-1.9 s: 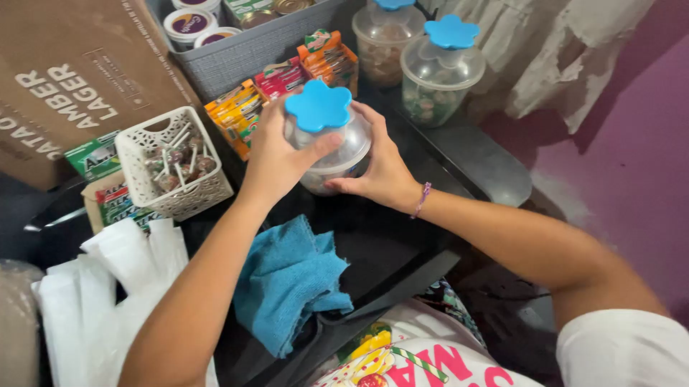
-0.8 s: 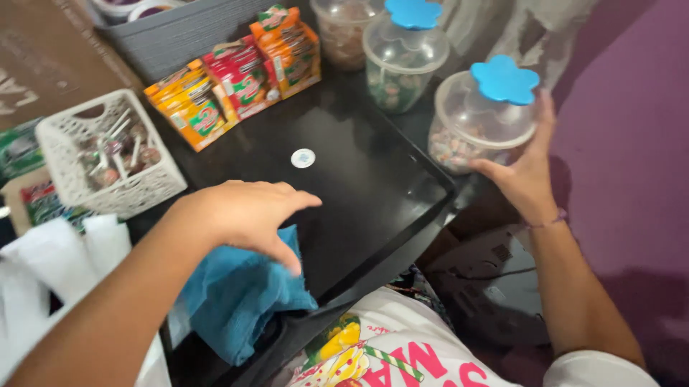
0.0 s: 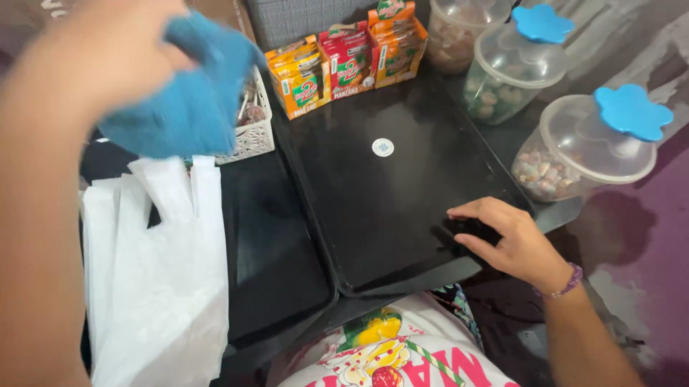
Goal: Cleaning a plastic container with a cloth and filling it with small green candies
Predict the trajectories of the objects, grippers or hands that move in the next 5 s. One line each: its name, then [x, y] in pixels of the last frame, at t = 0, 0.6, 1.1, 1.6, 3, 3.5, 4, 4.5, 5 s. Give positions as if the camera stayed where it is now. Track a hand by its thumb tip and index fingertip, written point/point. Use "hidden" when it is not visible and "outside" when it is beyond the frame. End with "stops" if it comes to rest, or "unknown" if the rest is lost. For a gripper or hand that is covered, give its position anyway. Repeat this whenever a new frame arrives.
blue cloth: [183, 97] [195, 91] [195, 91] [195, 91] [195, 91] [195, 91] [195, 91] [175, 97] [121, 62]
clear plastic container: [504, 86] [504, 86] [518, 78] [472, 148] [375, 122] [420, 96] [387, 155] [342, 185] [342, 185]
clear domed lid with blue flower knob: [527, 41] [527, 41] [535, 33] [482, 87] [221, 68] [228, 59] [233, 70] [220, 73] [196, 59]
bunch of green wrapped candies: [492, 100] [492, 100] [515, 95] [466, 147] [372, 139] [331, 124] stops
left hand: [191, 63]/[189, 44] [497, 102]/[475, 34] [541, 88]/[491, 30] [475, 171]/[435, 72] [240, 62]/[188, 32] [242, 59]/[192, 17] [258, 78]/[186, 11] [171, 75]/[125, 72] [105, 45]/[58, 3]
right hand: [457, 238]/[450, 215] [462, 239]/[455, 217] [466, 238]/[456, 216] [449, 202]/[532, 113] [387, 162]/[378, 85] [435, 137]/[430, 59] [420, 189]/[421, 108] [322, 131]/[312, 75] [196, 80]/[169, 15]

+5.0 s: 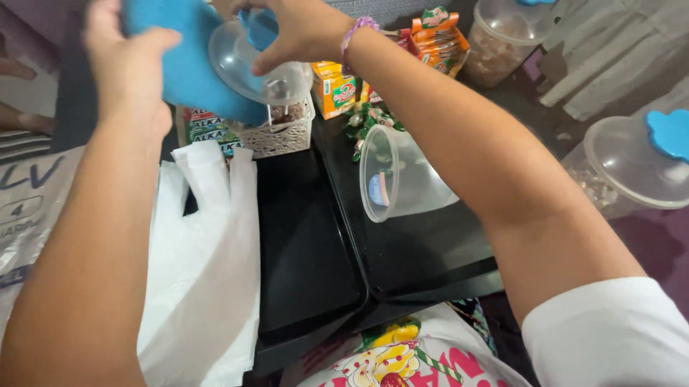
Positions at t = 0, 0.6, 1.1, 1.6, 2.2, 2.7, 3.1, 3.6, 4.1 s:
blue cloth: [188, 54] [357, 36] [549, 183] [550, 101] [508, 94] [507, 60] [543, 98] [561, 124] [597, 139]
clear plastic container: [407, 175] [407, 175] [430, 175] [529, 192] [497, 45] [493, 149] [552, 105] [501, 85] [517, 161]
clear domed lid with blue flower knob: [258, 56] [268, 69] [277, 81] stops
left hand: [178, 37]/outside outside [428, 187]/[421, 161] [512, 198]/[535, 188] [450, 85]/[451, 34] [505, 174]/[512, 170] [492, 143]/[502, 84] [493, 169]/[511, 121] [521, 247]/[572, 214]
right hand: [254, 76]/[237, 13] outside [562, 176]/[599, 145] [560, 158]/[520, 70] [424, 218]/[468, 133] [517, 154]/[478, 81] [600, 118]/[515, 80] [504, 163]/[557, 118] [549, 216]/[594, 120]

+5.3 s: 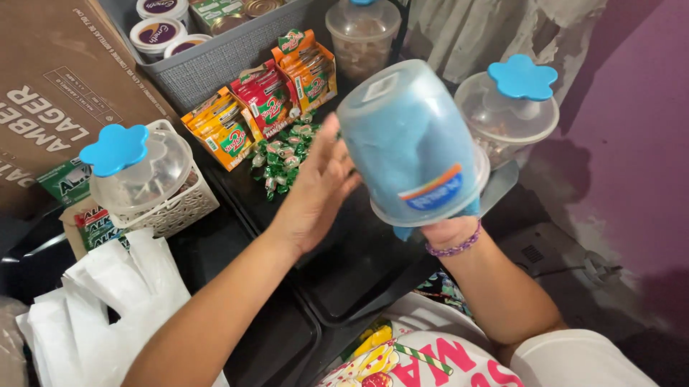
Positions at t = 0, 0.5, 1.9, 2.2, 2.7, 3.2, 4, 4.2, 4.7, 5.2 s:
blue cloth: [415, 151] [358, 139] [396, 167] [415, 172] [410, 126] [418, 145] [416, 113] [357, 88] [189, 96] [210, 96]
clear plastic container: [412, 145] [391, 141] [346, 110] [358, 99] [312, 110] [368, 198] [354, 210] [354, 214] [335, 210] [331, 210]
left hand: [338, 165]/[340, 112] [346, 169]/[319, 103] [295, 123]/[312, 117] [277, 131]/[318, 125] [309, 155]/[307, 102] [386, 277]/[415, 237] [339, 274]/[351, 279] [341, 275]/[356, 270] [344, 274]/[352, 264] [299, 284]/[321, 150]
right hand: [380, 190]/[381, 114] [367, 195]/[363, 127] [427, 151]/[391, 144] [403, 165]/[390, 138] [388, 192]/[408, 151] [457, 165]/[387, 102] [426, 110]/[413, 86] [370, 87]/[369, 65] [244, 113]/[194, 93] [318, 151]/[311, 145]

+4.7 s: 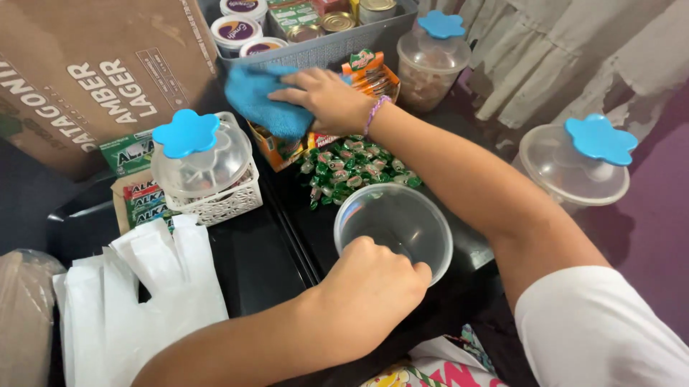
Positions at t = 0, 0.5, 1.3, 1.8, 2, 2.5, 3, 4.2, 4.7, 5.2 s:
blue cloth: [267, 97] [291, 101] stops
clear plastic container: [393, 234] [394, 234] [408, 207] [397, 200] [392, 200] [384, 191] stops
left hand: [392, 301]/[404, 293] [346, 303]/[397, 174] [391, 265]/[341, 150] [391, 251]/[367, 163] [387, 250]/[363, 162] [382, 239]/[355, 153] stops
right hand: [310, 121]/[270, 95] [376, 171]/[369, 164] [382, 127]/[381, 104] [387, 122]/[386, 125] [377, 161]/[373, 159] [390, 121]/[400, 110] [358, 151]/[370, 157] [387, 121]/[383, 134] [366, 153]/[365, 149] [368, 154]/[367, 152]

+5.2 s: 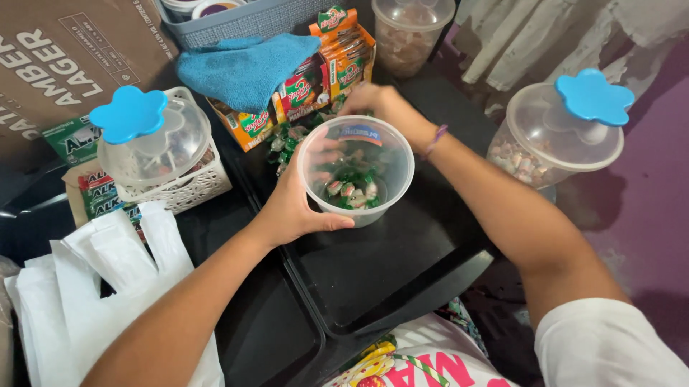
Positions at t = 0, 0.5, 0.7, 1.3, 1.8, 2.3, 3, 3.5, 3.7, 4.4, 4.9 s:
right hand: [339, 128]/[338, 126] [361, 101]/[360, 81] [338, 128]/[337, 121] [371, 104]/[362, 103] [354, 134]/[365, 127] [350, 109]/[354, 104] [375, 93]/[362, 88] [347, 101]/[345, 96] [369, 96]/[367, 93] [338, 140]/[336, 125] [347, 104]/[344, 97]

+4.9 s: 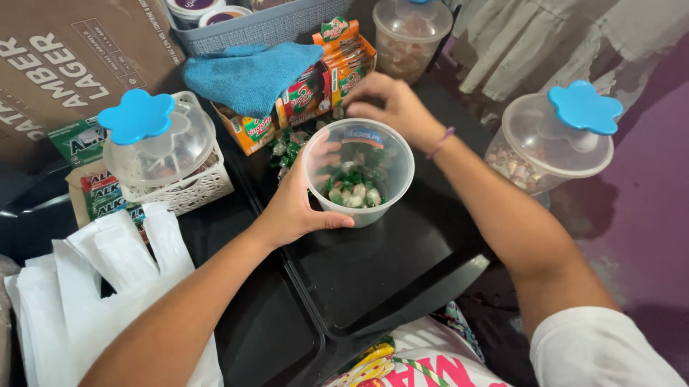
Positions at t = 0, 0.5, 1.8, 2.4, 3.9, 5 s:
right hand: [347, 110]/[345, 103] [350, 104]/[355, 95] [382, 92]/[379, 75] [386, 90]/[352, 82] [376, 127]/[376, 119] [360, 106]/[356, 92]

